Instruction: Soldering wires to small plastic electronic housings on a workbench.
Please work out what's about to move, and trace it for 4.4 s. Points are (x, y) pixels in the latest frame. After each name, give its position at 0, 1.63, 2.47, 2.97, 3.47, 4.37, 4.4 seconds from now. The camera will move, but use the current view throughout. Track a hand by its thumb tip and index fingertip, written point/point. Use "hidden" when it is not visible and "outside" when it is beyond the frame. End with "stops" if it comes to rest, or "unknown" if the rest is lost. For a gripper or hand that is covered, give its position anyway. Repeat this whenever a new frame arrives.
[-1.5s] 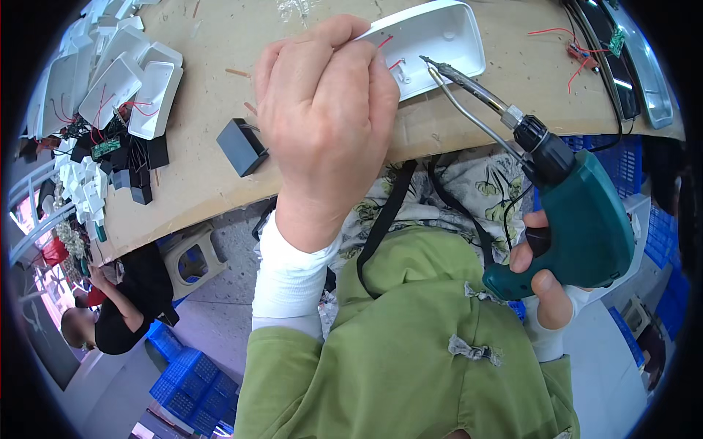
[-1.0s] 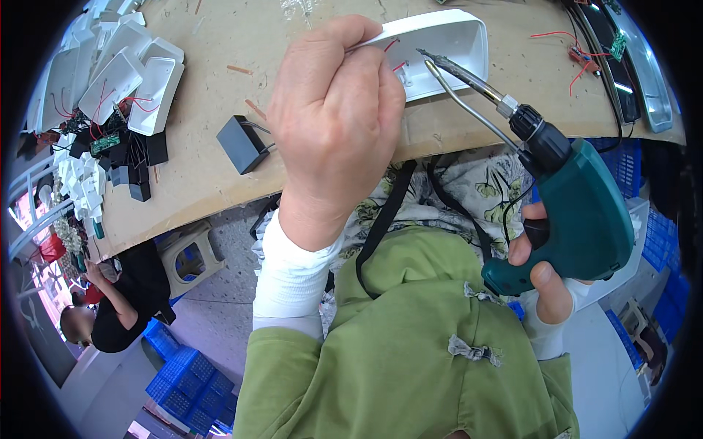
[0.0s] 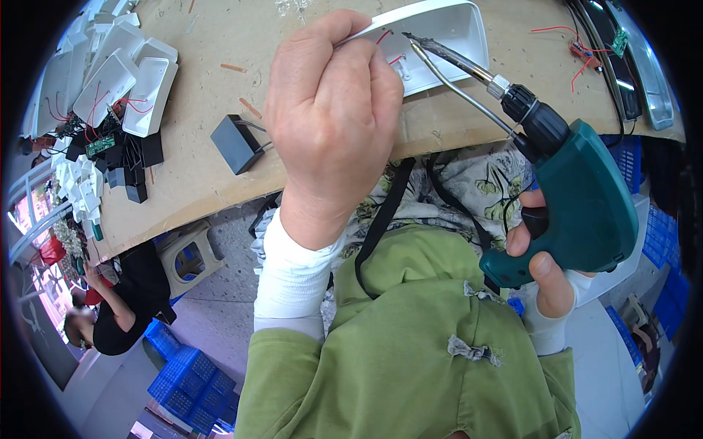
right hand: (534, 255)/(555, 169) (527, 251)/(547, 182) (533, 256)/(553, 175) unknown

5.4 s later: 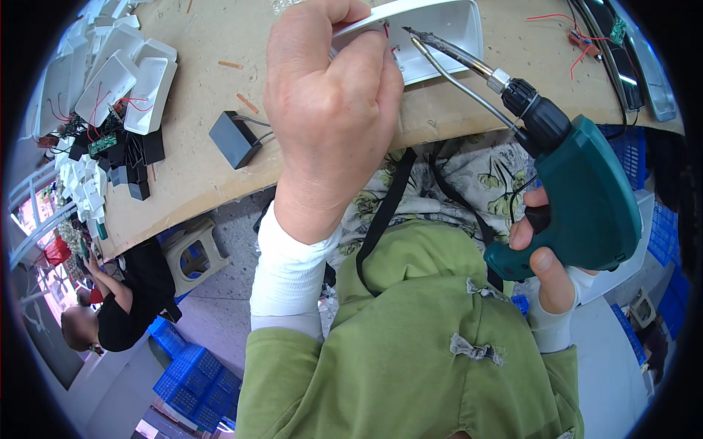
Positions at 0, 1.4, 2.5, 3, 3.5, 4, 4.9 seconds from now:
green soldering gun: (585, 187) (585, 186) hidden (589, 190) (591, 193) (591, 193) (613, 224)
white plastic housing: (406, 41) (403, 41) (397, 39) (403, 48) (401, 41) (407, 42) (245, 15)
left hand: (409, 37)/(399, 38) (382, 46)/(384, 36) (369, 45)/(374, 35) (365, 26)/outside (367, 43)/(348, 21) (379, 45)/(357, 11) (233, 53)/(225, 33)

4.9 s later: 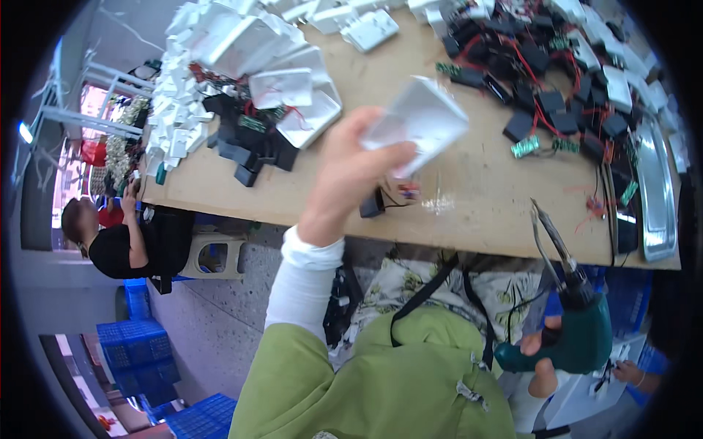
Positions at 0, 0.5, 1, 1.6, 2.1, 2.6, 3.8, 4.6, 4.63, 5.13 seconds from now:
green soldering gun: (584, 329) (593, 300) (599, 286) (611, 273) (605, 282) (605, 303) (609, 315) (615, 305) (615, 304) (615, 297)
white plastic housing: (417, 124) (179, 19) (210, 28) stops
black module with circuit board and red wires: (372, 202) (197, 101) (213, 101) (213, 101) (213, 101) hidden hidden hidden hidden hidden
white plastic housing: (371, 30) (371, 30) (371, 30) (377, 27) (424, 97) (473, 171) (477, 198) stops
black module with circuit board and red wires: (518, 125) (518, 125) (518, 125) (518, 125) (518, 125) (518, 125) (521, 121) (416, 115) (412, 122) (411, 119)
left hand: (406, 147)/(401, 127) (183, 34)/(176, 30) (198, 32)/(175, 29) (380, 32)/(373, 19) (424, 120)/(426, 116) (466, 221)/(468, 197) (516, 136)/(525, 121) (397, 108)/(415, 104) (397, 114)/(413, 108) (426, 149)/(406, 141)
right hand: (536, 365)/(549, 321) (555, 332)/(572, 287) (562, 321)/(579, 276) (584, 304)/(587, 264) (575, 315)/(582, 273) (566, 337)/(573, 292) (564, 346)/(577, 302) (576, 336)/(586, 295) (579, 334)/(589, 294) (575, 332)/(583, 288)

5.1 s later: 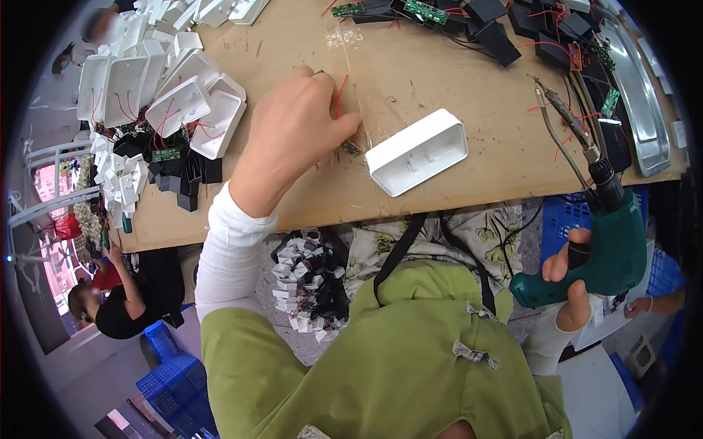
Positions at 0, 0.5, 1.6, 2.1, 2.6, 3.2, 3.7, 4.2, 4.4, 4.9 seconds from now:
green soldering gun: (617, 236) (621, 234) (597, 198) (594, 197) (592, 196) (592, 198) (564, 145) (526, 140) (560, 162) (577, 263)
black module with circuit board and red wires: (322, 81) (306, 89) (259, 164) (260, 160) (264, 159) (265, 159) (301, 181) stops
left hand: (346, 109)/(321, 108) (247, 85)/(242, 75) (332, 186)/(335, 175) (297, 185)/(298, 172) (286, 186)/(283, 175) (306, 202)/(299, 197) (376, 201)/(379, 193) (389, 185)/(386, 177) (390, 167)/(389, 163) (389, 162)/(389, 155)
right hand: (576, 285)/(578, 226) (581, 285)/(582, 221) (562, 264)/(563, 188) unknown

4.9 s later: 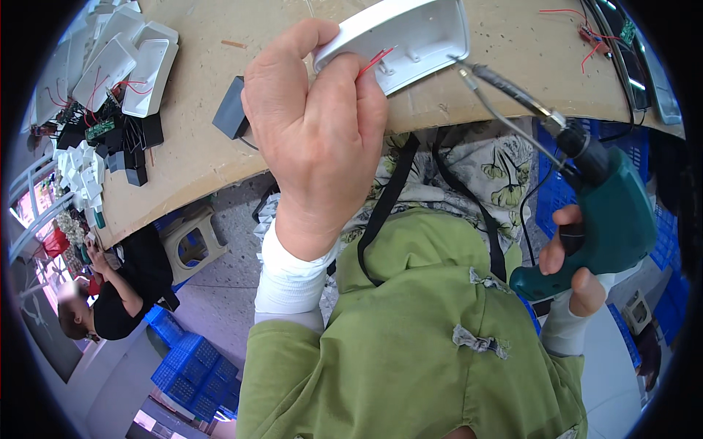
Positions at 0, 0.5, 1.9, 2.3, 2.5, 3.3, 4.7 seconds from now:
green soldering gun: (613, 211) (595, 182) (585, 174) (582, 176) (584, 178) (581, 181) (580, 184)
left hand: (357, 70)/(355, 60) (357, 71)/(356, 60) (362, 77)/(367, 67) stops
right hand: (584, 271)/(577, 194) (565, 249)/(564, 164) (552, 247)/(548, 182) (542, 252)/(542, 194) (542, 253)/(543, 193) (548, 253)/(541, 192) (541, 258)/(551, 173)

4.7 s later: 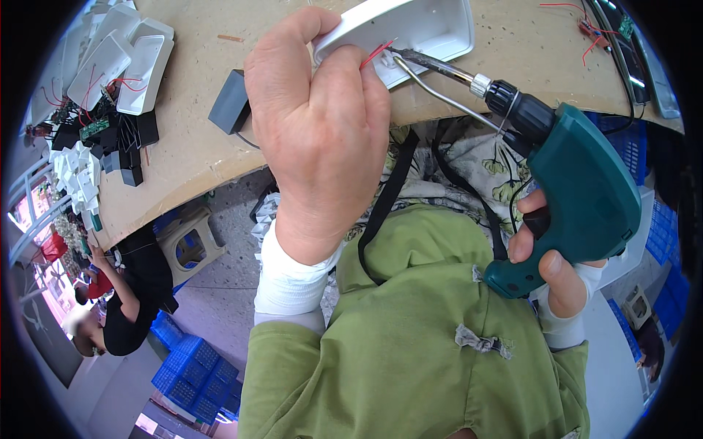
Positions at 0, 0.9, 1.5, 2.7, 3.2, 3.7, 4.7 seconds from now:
green soldering gun: (583, 177) (595, 188) (595, 193) (595, 174) (586, 160) (582, 151) (581, 155)
left hand: (365, 68)/(368, 61) (356, 63)/(358, 55) (359, 93)/(370, 59) (336, 38)/(344, 29) (339, 43)/(349, 33) unknown
right hand: (547, 251)/(554, 167) (560, 259)/(568, 169) (567, 260)/(559, 186) (559, 251)/(554, 164) (551, 239)/(558, 142) (546, 232)/(551, 136) (537, 235)/(546, 148)

